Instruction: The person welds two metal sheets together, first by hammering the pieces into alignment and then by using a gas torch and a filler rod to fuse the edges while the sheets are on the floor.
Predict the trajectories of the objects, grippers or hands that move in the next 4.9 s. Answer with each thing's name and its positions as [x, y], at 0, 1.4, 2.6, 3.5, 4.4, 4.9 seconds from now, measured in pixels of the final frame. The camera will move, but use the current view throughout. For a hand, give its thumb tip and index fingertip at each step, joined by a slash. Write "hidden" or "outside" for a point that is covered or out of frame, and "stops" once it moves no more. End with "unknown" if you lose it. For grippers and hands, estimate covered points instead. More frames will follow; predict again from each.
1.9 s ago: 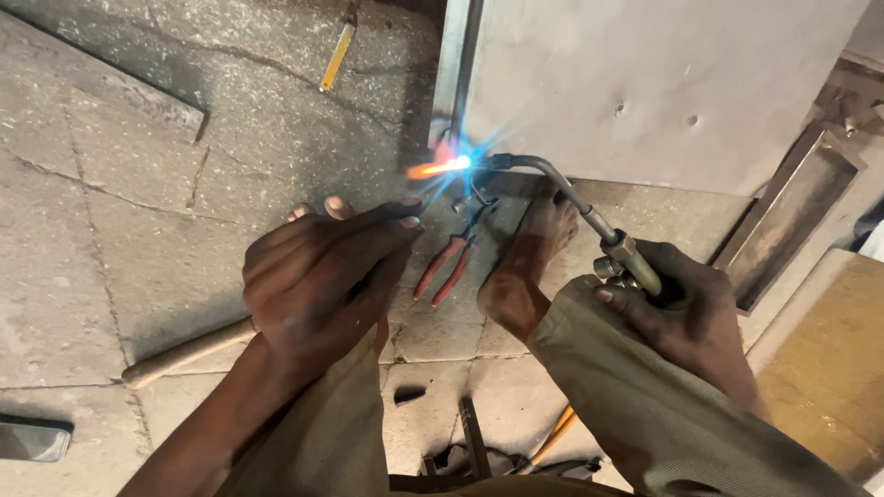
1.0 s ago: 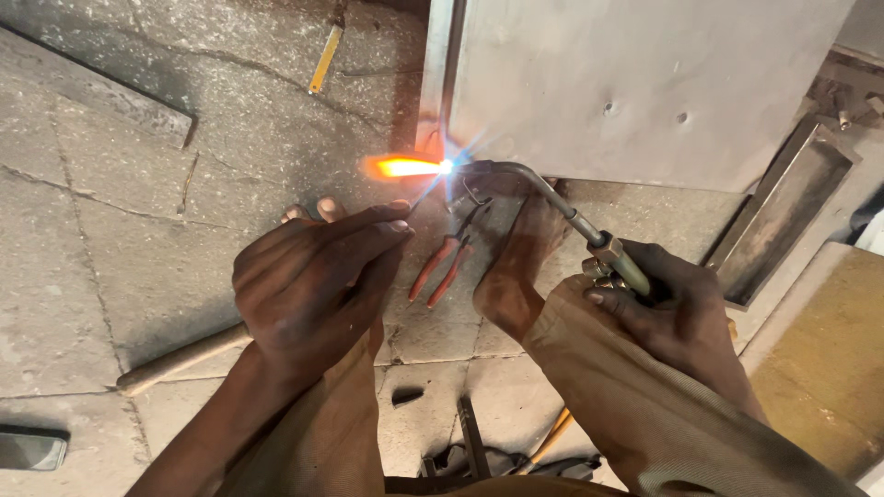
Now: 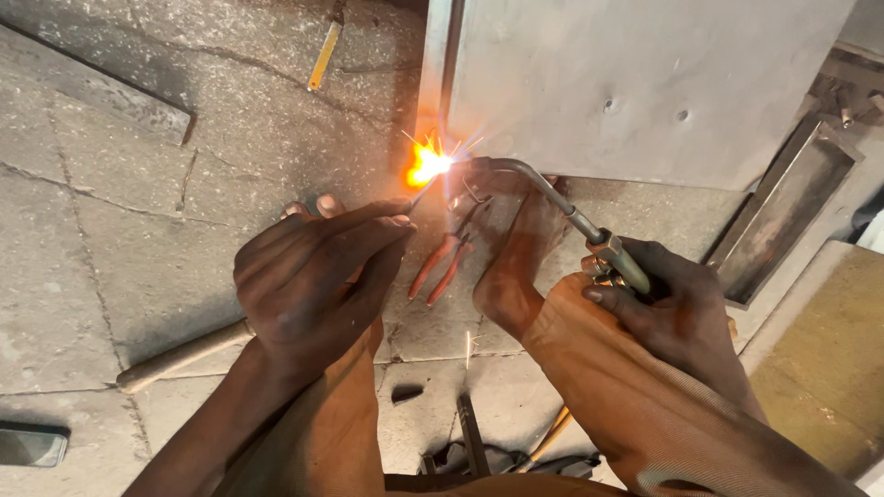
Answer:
thin filler rod: [421, 195] [389, 153] [418, 179] [419, 175] [411, 177] [422, 181]
left hand: [402, 228]/[394, 225] [363, 181]/[347, 166] [395, 206]/[382, 200] [401, 199]/[389, 190] [382, 201]/[366, 188] [399, 205]/[382, 196]
right hand: [592, 294]/[607, 245] [589, 274]/[610, 244] [567, 263]/[590, 235] [569, 264]/[590, 239] [586, 265]/[600, 241] [567, 269]/[588, 240]

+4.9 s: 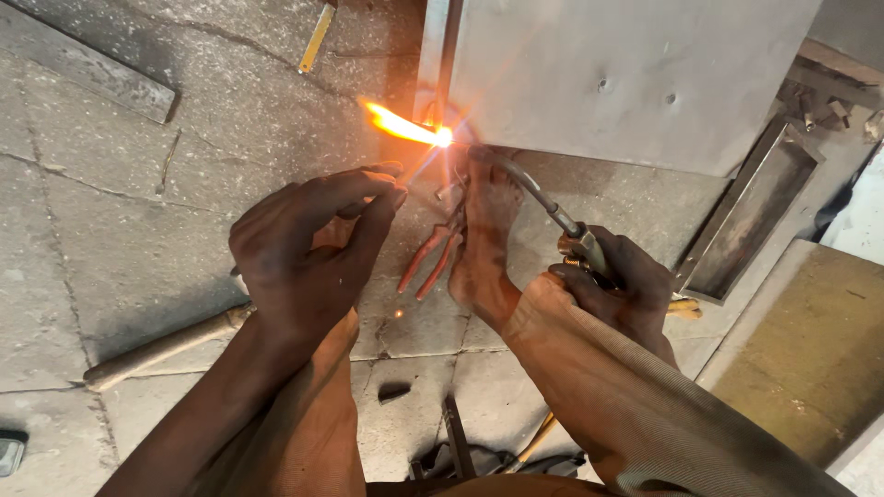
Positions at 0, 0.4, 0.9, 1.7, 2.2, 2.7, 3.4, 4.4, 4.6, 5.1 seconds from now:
gas welding torch: [573, 231] [576, 227] [579, 228] [574, 227] [588, 226] [571, 227] [746, 246] [578, 212] stops
thin filler rod: [418, 170] [415, 168] [415, 169] [392, 154] [387, 155] [373, 148] hidden [418, 201] [407, 193] [411, 183]
large sheet metal box: [610, 73] [610, 73] [610, 73] [610, 73] [610, 73] [610, 73] outside [339, 24] stops
left hand: [395, 194]/[379, 183] [392, 194]/[380, 184] [394, 193]/[375, 180] [366, 181]/[348, 172] [361, 181]/[348, 171] [348, 178]/[333, 168] [425, 163]/[420, 140] [401, 241]/[409, 243] [402, 237]/[399, 242] [410, 227]/[386, 253]
right hand: [557, 262]/[578, 233] [563, 260]/[580, 236] [566, 261]/[582, 237] [559, 263]/[584, 222] [566, 307]/[636, 231] [559, 266]/[584, 223] [733, 290]/[761, 260] [580, 279]/[595, 214] stops

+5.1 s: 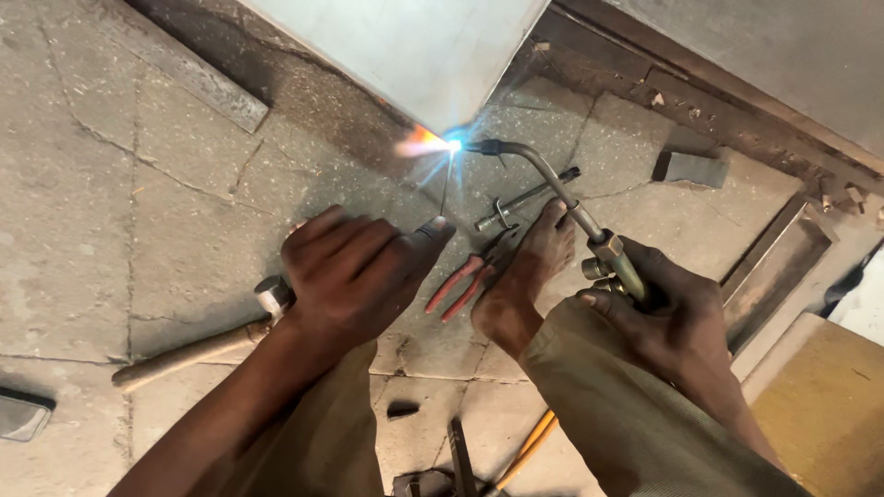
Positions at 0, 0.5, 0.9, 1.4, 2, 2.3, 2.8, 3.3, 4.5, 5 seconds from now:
gas welding torch: [597, 236] [603, 237] [594, 239] [594, 242] [595, 244] [593, 243] [591, 241] [588, 239] [588, 235] [619, 251]
thin filler rod: [446, 189] [450, 187] [449, 189] [451, 188] [452, 186] [451, 186] [450, 186] [453, 185] [411, 188] [409, 191]
left hand: [440, 229]/[416, 250] [443, 230]/[428, 238] [445, 228]/[435, 233] [449, 225]/[439, 234] [448, 227]/[431, 242] [447, 223]/[432, 236] [441, 217]/[417, 248] [442, 211]/[428, 231] [403, 223]/[390, 231] [402, 223]/[387, 229]

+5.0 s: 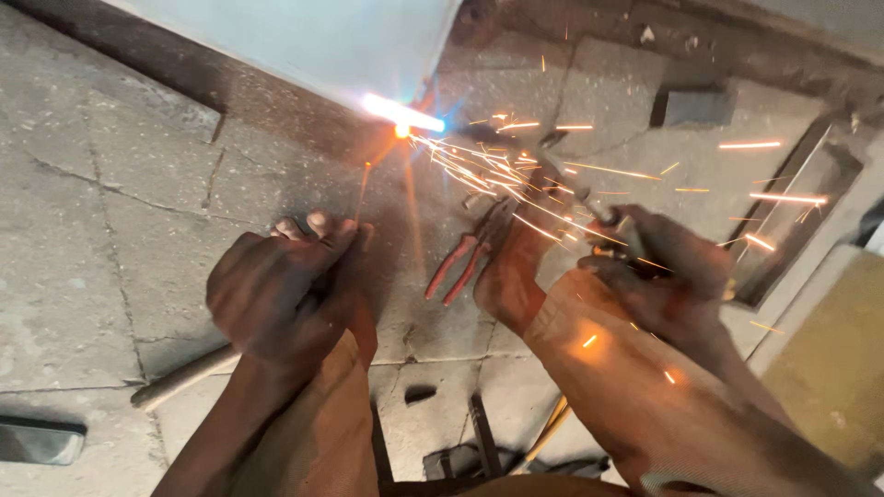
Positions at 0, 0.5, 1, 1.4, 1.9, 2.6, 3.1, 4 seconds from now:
gas welding torch: [605, 221] [578, 220] [578, 215] [579, 214] [578, 214] [564, 218] [566, 218] [545, 221]
thin filler rod: [362, 193] [354, 216] [354, 215] [355, 213] [361, 210] [363, 208] [365, 213] [375, 219]
left hand: [362, 227]/[343, 237] [360, 243]/[341, 261] [362, 243]/[338, 266] [362, 243]/[336, 263] [353, 248]/[342, 250] [360, 237]/[347, 251] [360, 243]/[349, 244] [371, 237]/[363, 236]
right hand: [589, 258]/[605, 219] [567, 259]/[584, 216] [567, 258]/[586, 209] [563, 260]/[586, 211] [566, 262]/[581, 215] [553, 267]/[576, 211] [558, 267]/[577, 215] [550, 276]/[566, 217]

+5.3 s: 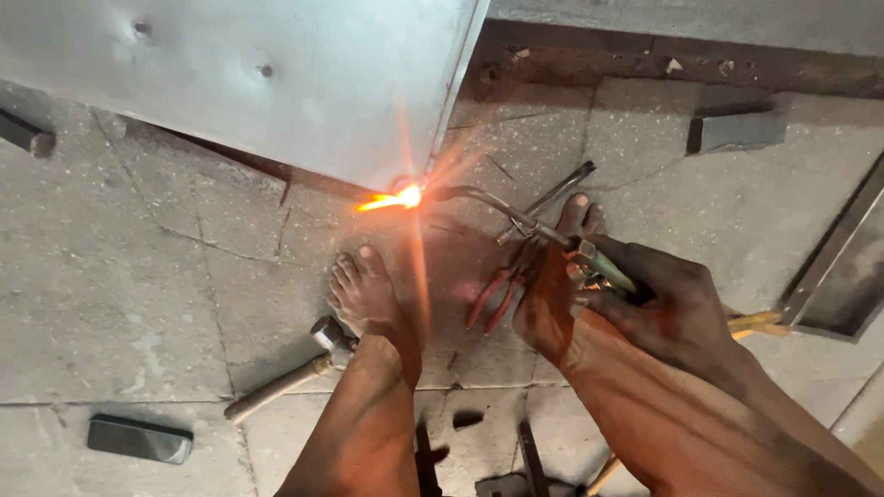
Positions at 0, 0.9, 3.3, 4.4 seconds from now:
gas welding torch: [572, 244] [835, 162] hidden [687, 127]
thin filler rod: hidden hidden [463, 197] [442, 192]
large sheet metal box: [262, 69] outside outside outside
left hand: [368, 250]/[345, 255] [400, 231]/[376, 220] outside [421, 195]/[428, 180]
right hand: [589, 301]/[597, 237] [782, 218]/[763, 223] outside [664, 201]/[679, 162]

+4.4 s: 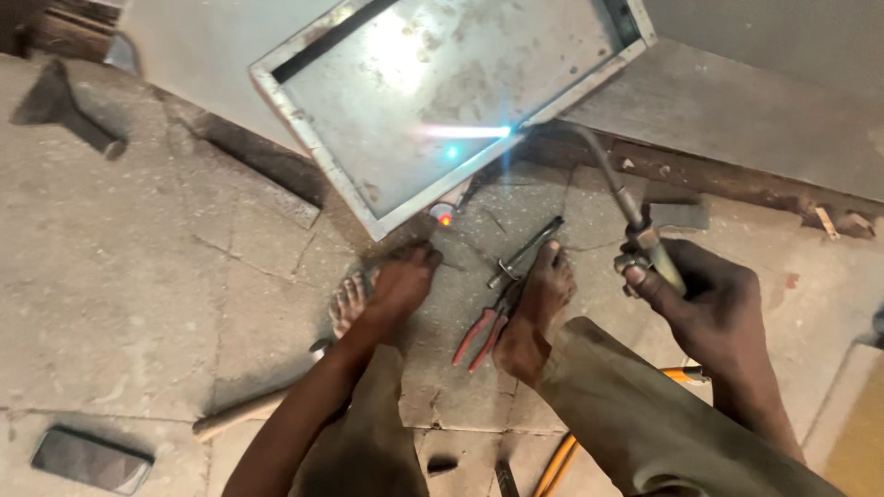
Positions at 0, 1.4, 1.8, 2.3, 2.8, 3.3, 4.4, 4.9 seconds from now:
gas welding torch: [639, 228] [568, 277] [561, 277] stops
thin filler rod: [447, 266] [390, 247] [397, 257] [407, 270] stops
left hand: [430, 267]/[436, 256] [382, 279]/[372, 261] [390, 313]/[381, 288] [391, 317]/[401, 292] [397, 313]/[404, 293] [400, 311]/[405, 295] [412, 307]/[405, 288] [411, 307]/[407, 290]
right hand: [629, 271]/[635, 250] [581, 306]/[587, 272] [572, 304]/[574, 272] [569, 300]/[573, 269] [567, 303]/[569, 272] stops

